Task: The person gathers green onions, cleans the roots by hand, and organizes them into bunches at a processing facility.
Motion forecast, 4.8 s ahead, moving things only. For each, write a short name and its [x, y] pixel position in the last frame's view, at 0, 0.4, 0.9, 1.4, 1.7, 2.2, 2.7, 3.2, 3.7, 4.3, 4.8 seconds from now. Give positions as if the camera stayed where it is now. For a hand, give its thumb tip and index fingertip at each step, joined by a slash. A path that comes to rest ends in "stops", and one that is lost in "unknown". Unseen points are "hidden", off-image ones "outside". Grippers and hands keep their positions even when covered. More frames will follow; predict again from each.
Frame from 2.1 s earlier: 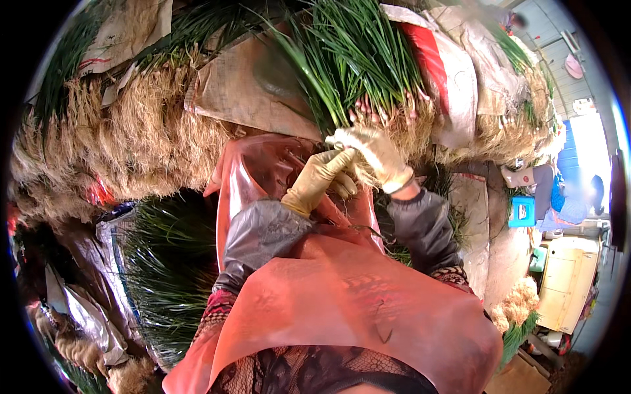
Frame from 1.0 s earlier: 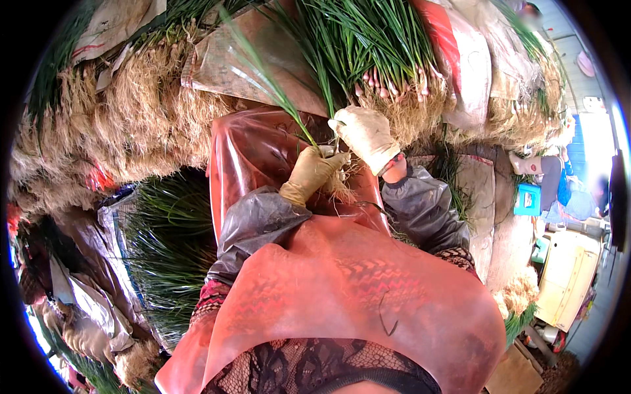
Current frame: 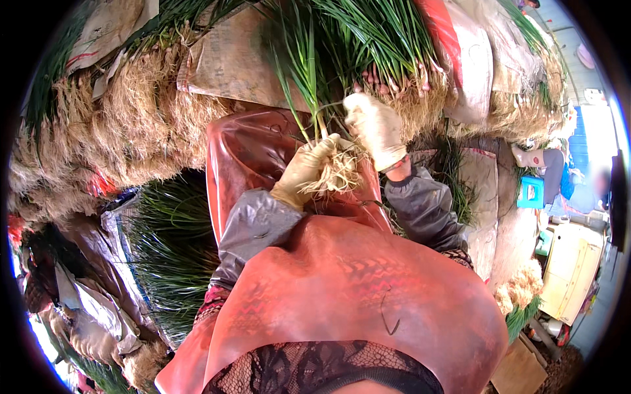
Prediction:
bunch of green onions: [314, 113] [290, 119] [278, 128] [295, 122] [256, 106] [321, 77] [332, 99] [315, 105] [297, 109] [317, 96] [293, 112]
left hand: [332, 132]/[351, 143] [283, 143]/[311, 166] [307, 146]/[328, 151] [312, 147]/[334, 141] [282, 133]/[305, 139] [365, 106]/[371, 107] [367, 128]/[376, 129] [355, 134]/[361, 139] [342, 127]/[350, 136] [346, 125]/[355, 129] [322, 136]/[330, 145]
right hand: [347, 110]/[342, 102] [321, 133]/[314, 118] [350, 100]/[341, 107] [384, 147]/[388, 138] [346, 111]/[357, 89] [397, 89]/[402, 94] [379, 88]/[380, 89] [356, 94]/[361, 98] [383, 87]/[398, 98] [347, 87]/[345, 89] [372, 134]/[382, 134]

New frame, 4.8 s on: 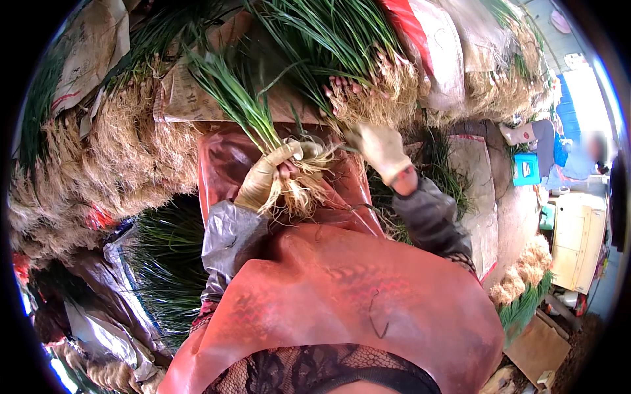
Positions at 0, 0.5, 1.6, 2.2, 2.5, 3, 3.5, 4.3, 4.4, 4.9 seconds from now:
bunch of green onions: [261, 128] [276, 135] [272, 106] [295, 118] [308, 113] [292, 48] [288, 49] [311, 121] [308, 118] [272, 33]
left hand: [292, 147]/[302, 154] [309, 162]/[325, 151] [299, 117]/[312, 127] [325, 142]/[325, 148] [331, 146]/[336, 148] [316, 67]/[317, 64] [314, 70]/[326, 70] [335, 148]/[345, 148] [329, 147]/[341, 145] [299, 57]/[310, 54]
right hand: [346, 137]/[357, 135] [322, 119]/[333, 111] [368, 86]/[371, 89] [325, 122]/[330, 123] [367, 152]/[373, 154] [374, 63]/[380, 62] [397, 58]/[388, 63] [331, 105]/[332, 100] [330, 102]/[338, 102] [378, 85]/[388, 87]

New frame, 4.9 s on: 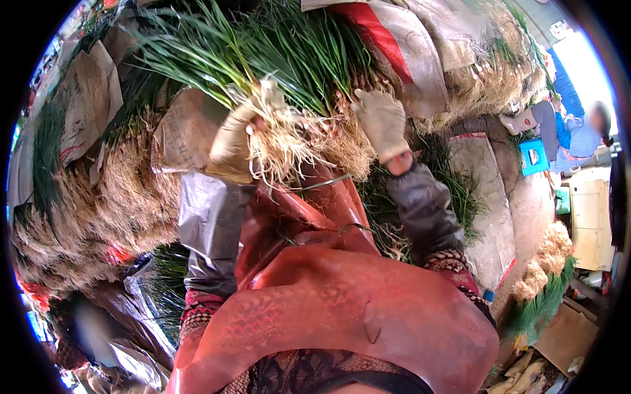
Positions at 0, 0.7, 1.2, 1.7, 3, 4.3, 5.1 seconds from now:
bunch of green onions: [232, 87] [284, 138] [268, 136] [256, 142] [261, 159] [248, 165] [250, 167]
left hand: [258, 105]/[271, 97] [307, 156]/[311, 158] [287, 158]/[295, 158] [284, 158]/[291, 155] [281, 182]/[293, 177] [260, 182]/[273, 168] [279, 181]/[294, 169]
right hand: [353, 107]/[365, 107] [300, 129]/[302, 130] [295, 114]/[300, 114] [323, 113]/[335, 110] [291, 125]/[295, 126] [322, 147]/[335, 147] [307, 133]/[307, 133]

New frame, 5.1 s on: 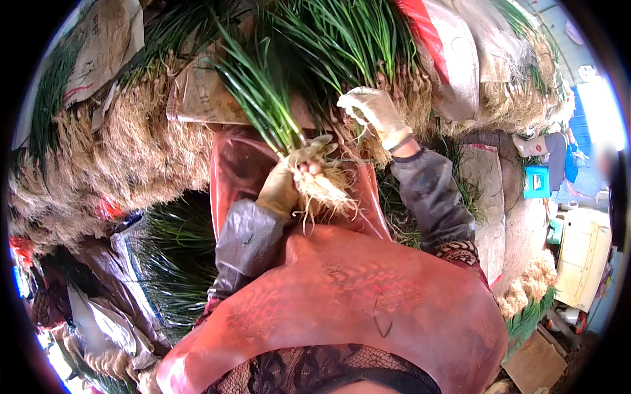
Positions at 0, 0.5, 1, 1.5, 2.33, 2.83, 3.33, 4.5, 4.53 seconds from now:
bunch of green onions: [281, 130] [283, 138] [290, 136] [279, 144] [249, 134] [184, 11] [291, 142] [299, 120] [300, 119]
left hand: [311, 150]/[326, 140] [304, 158]/[320, 154] [314, 152]/[325, 148] [298, 163]/[309, 150] [278, 160]/[293, 152] [207, 52]/[208, 29] [313, 163]/[321, 159] [323, 140]/[337, 129] [325, 137]/[338, 128]
right hand: [345, 107]/[344, 107] [348, 135]/[351, 129] [324, 131]/[315, 138] [333, 152]/[326, 155] [355, 152]/[353, 138] [361, 128]/[372, 127] [334, 150]/[328, 156] [360, 93]/[368, 90] [361, 92]/[369, 91]

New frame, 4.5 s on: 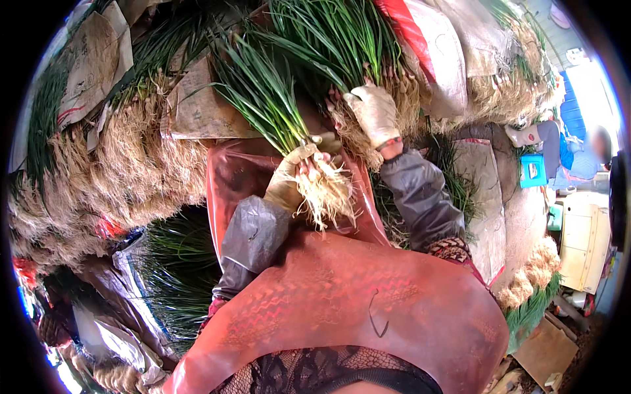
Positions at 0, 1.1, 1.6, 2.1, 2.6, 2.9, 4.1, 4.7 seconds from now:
bunch of green onions: [286, 130] [296, 134] [299, 121] [314, 125] [276, 125] [303, 133] [291, 145] [262, 149]
left hand: [313, 147]/[325, 136] [311, 163]/[324, 154] [320, 141]/[329, 143] [312, 169]/[326, 162] [298, 139]/[314, 133] [328, 146]/[335, 148] [303, 161]/[312, 155] [274, 173]/[290, 150]
right hand: [346, 97]/[353, 95] [322, 116]/[323, 120] [324, 125]/[322, 126] [362, 133]/[366, 134] [368, 93]/[383, 97] [349, 125]/[348, 140] [322, 130]/[332, 135] [341, 126]/[342, 127]

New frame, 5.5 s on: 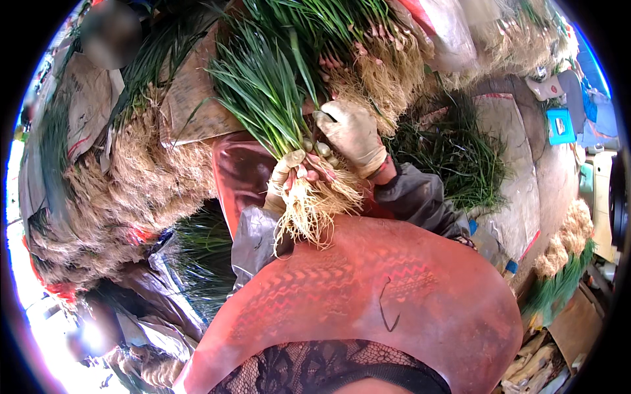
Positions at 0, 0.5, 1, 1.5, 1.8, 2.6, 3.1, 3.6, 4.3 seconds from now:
bunch of green onions: [284, 136] [312, 129] [302, 109] [210, 144] [187, 191] [155, 298] [256, 234] [234, 242] hidden
bunch of green onions: hidden hidden hidden hidden hidden hidden hidden [284, 53] [289, 73]
left hand: [299, 152]/[308, 146] [318, 144]/[339, 127] [310, 131]/[330, 116] [215, 184]/[233, 159] [222, 183]/[239, 160] [169, 299]/[171, 287] [278, 231]/[284, 224] [261, 255]/[257, 256] [322, 88]/[333, 90]
right hand: [319, 116]/[324, 112] [362, 143]/[368, 111] [324, 134]/[330, 97] [305, 195]/[275, 146] [345, 153]/[333, 138] [173, 256]/[164, 242] [212, 198]/[207, 201] [329, 108]/[323, 94] [322, 120]/[328, 105]

